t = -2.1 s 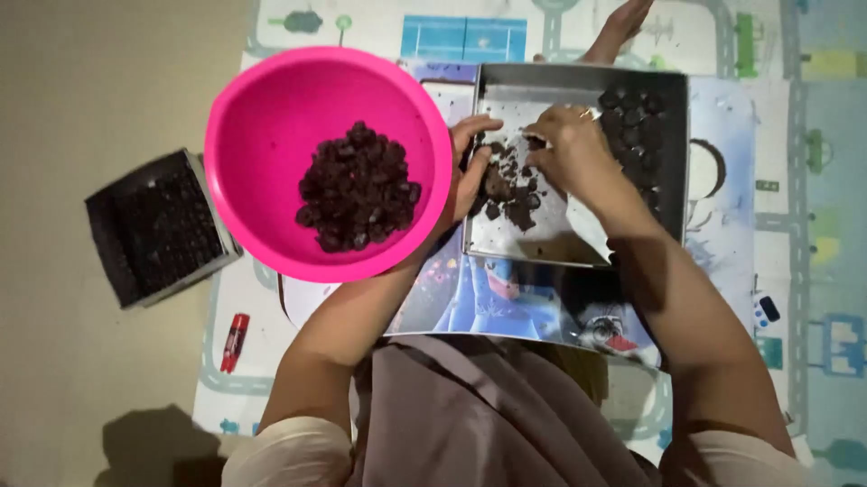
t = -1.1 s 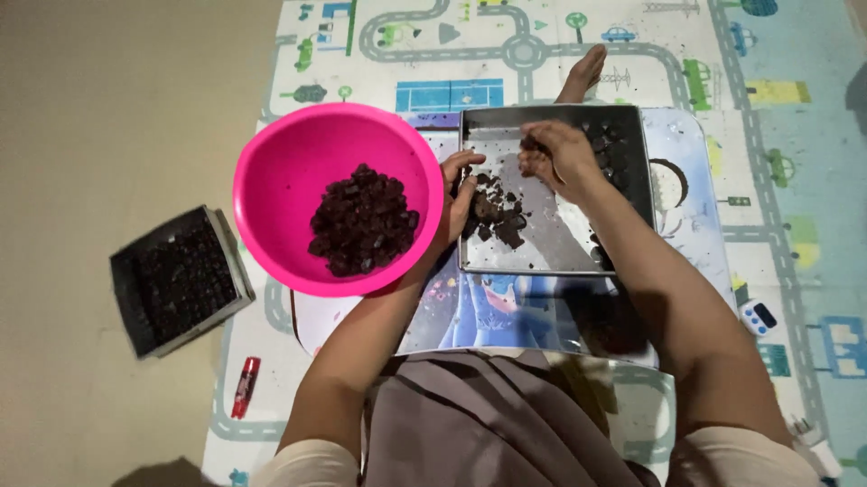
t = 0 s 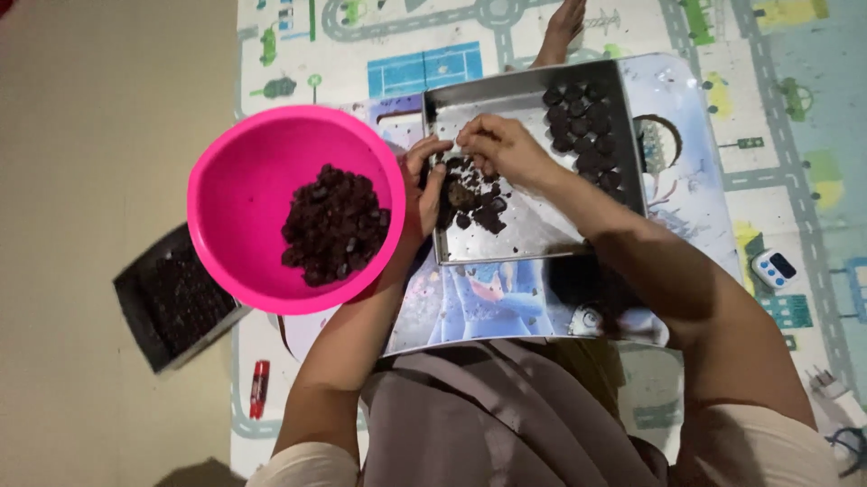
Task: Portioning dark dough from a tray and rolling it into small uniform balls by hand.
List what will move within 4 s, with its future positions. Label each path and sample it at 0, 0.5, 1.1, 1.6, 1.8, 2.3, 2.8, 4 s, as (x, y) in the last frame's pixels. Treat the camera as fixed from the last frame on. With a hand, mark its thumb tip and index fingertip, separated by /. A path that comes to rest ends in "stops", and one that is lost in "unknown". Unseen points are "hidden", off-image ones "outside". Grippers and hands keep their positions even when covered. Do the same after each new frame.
small dark dough ball: hidden hidden hidden (456, 139) (457, 143) (455, 154) (459, 145) (442, 164)
left hand: (439, 162)/(448, 143) (433, 165)/(435, 142) (432, 167)/(437, 144) (434, 166)/(433, 140) (439, 170)/(433, 139) (445, 170)/(440, 133) (448, 175)/(448, 141) (435, 163)/(437, 165)
right hand: (467, 139)/(461, 138) (452, 145)/(452, 137) (457, 141)/(457, 148) (456, 144)/(447, 135) (458, 153)/(458, 137) (457, 152)/(447, 148) (466, 134)/(453, 137) (448, 180)/(442, 144)

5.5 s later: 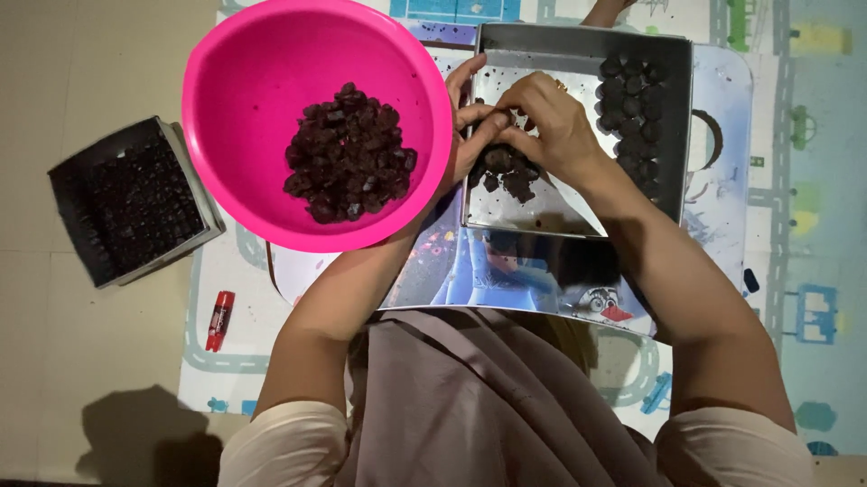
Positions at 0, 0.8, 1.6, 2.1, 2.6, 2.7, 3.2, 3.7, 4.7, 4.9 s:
small dark dough ball: (512, 118) (506, 105) (495, 119) (465, 122) (485, 125) (488, 125) (496, 119) (511, 120) (503, 122) (505, 128)
left hand: (503, 117)/(511, 117) (494, 105)/(475, 52) (491, 117)/(488, 129) (466, 129)/(469, 130) (482, 121)/(476, 137) (487, 118)/(476, 140) (495, 116)/(484, 132) (510, 120)/(472, 46) (493, 125)/(489, 137) (497, 125)/(471, 64)
right hand: (489, 128)/(504, 108) (489, 139)/(501, 80) (502, 157)/(505, 99) (576, 131)/(561, 98) (565, 128)/(550, 103) (566, 131)/(550, 109) (560, 126)/(556, 110) (510, 131)/(509, 100) (512, 121)/(504, 93) (506, 126)/(507, 116)

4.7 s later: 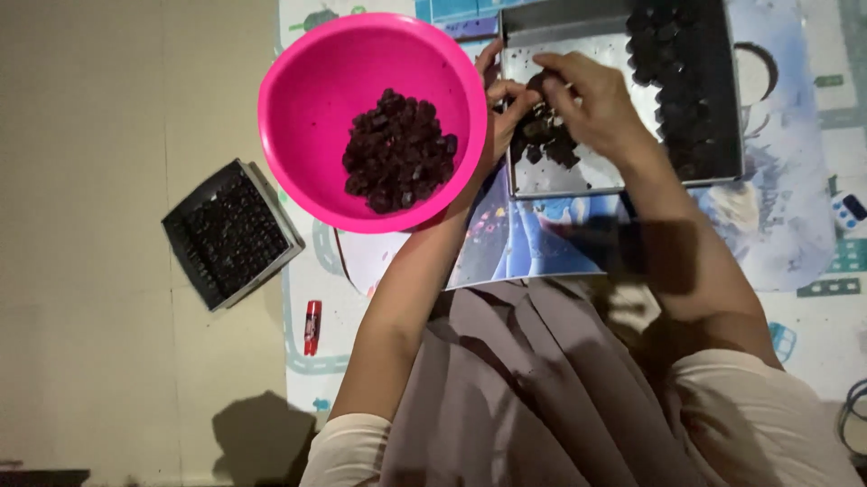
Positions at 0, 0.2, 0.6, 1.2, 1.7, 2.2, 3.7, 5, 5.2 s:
small dark dough ball: (539, 85) (542, 90) (563, 80) (557, 93) (557, 99) (563, 80) (548, 71) (562, 60) (563, 57)
left hand: (530, 90)/(528, 102) (534, 89)/(500, 39) (549, 88)/(549, 61) (546, 94)/(555, 86) (541, 94)/(558, 83) (554, 91)/(552, 87) (545, 76)/(545, 55) (560, 74)/(567, 49) (569, 82)/(565, 41)
right hand: (548, 81)/(536, 57) (542, 88)/(542, 79) (566, 78)/(560, 70) (561, 92)/(555, 81) (564, 99)/(558, 93) (565, 77)/(561, 70) (545, 64)/(551, 62) (566, 58)/(570, 48) (569, 55)/(576, 35)

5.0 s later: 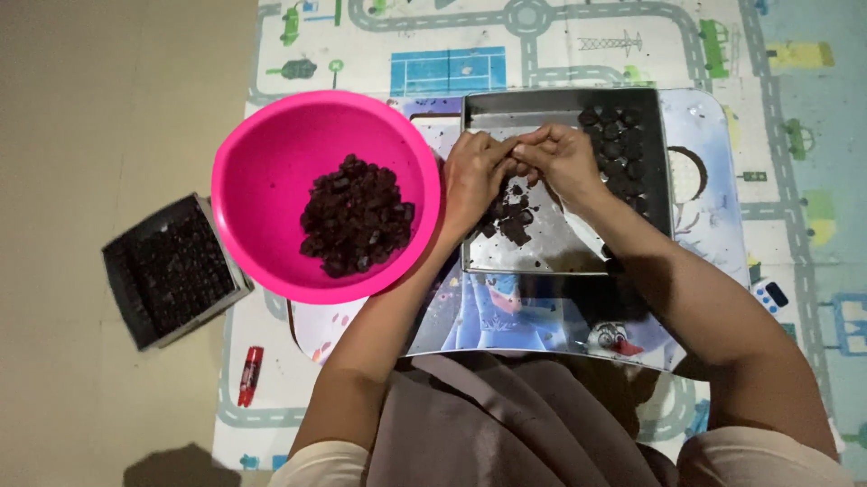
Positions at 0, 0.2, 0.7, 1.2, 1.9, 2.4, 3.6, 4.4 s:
small dark dough ball: (513, 150) (515, 148) (514, 149) hidden hidden hidden (499, 132) (510, 118)
left hand: (511, 163)/(518, 143) (519, 171)/(516, 136) (512, 163)/(526, 142) (517, 151)/(517, 144) (504, 154)/(503, 125) (500, 150)/(501, 126) (497, 141)/(502, 112) (513, 143)/(483, 92)
right hand: (518, 149)/(522, 140) (520, 146)/(528, 128) (514, 158)/(513, 150) (502, 145)/(501, 151) (498, 133)/(501, 132) (502, 131)/(500, 136) (503, 133)/(503, 126) (518, 109)/(515, 106)

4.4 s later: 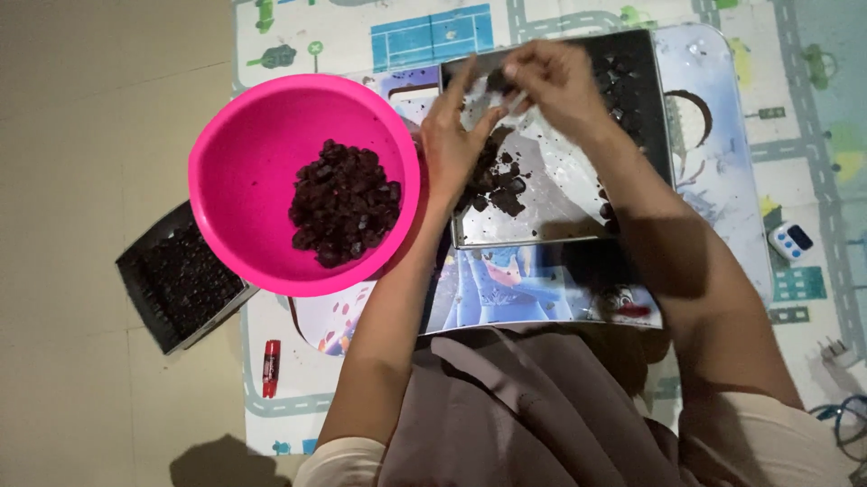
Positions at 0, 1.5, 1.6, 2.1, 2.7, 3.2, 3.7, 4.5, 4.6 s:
small dark dough ball: hidden hidden hidden hidden (499, 102) (520, 92) (502, 96) (498, 103) (500, 105)
left hand: (504, 110)/(466, 58) (461, 102)/(476, 80) (459, 101)/(473, 84) (481, 97)/(493, 84) (466, 105)/(484, 85) (465, 106)/(482, 85) (498, 106)/(496, 82) (510, 121)/(503, 80) (509, 123)/(505, 87)
right hand: (506, 72)/(502, 68) (482, 168)/(495, 175) (473, 178)/(486, 163) (499, 148)/(491, 142) (500, 98)/(488, 92) (520, 75)/(507, 77) (513, 90)/(515, 85) (505, 85)/(494, 101) (502, 86)/(489, 96)

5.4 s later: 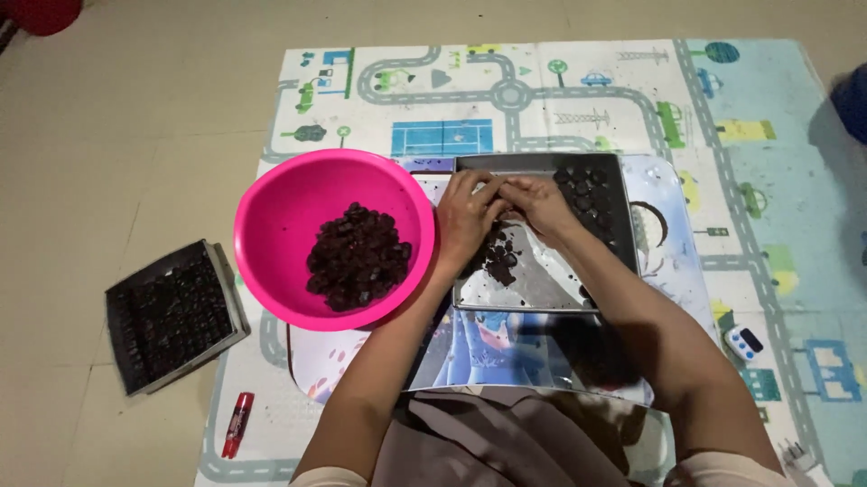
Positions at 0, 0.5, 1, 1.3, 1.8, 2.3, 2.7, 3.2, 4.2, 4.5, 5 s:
right hand: (498, 187)/(495, 181) (501, 179)/(489, 183) (510, 170)/(495, 174) (502, 180)/(488, 180) (498, 185)/(492, 184) (503, 177)/(495, 176) stops

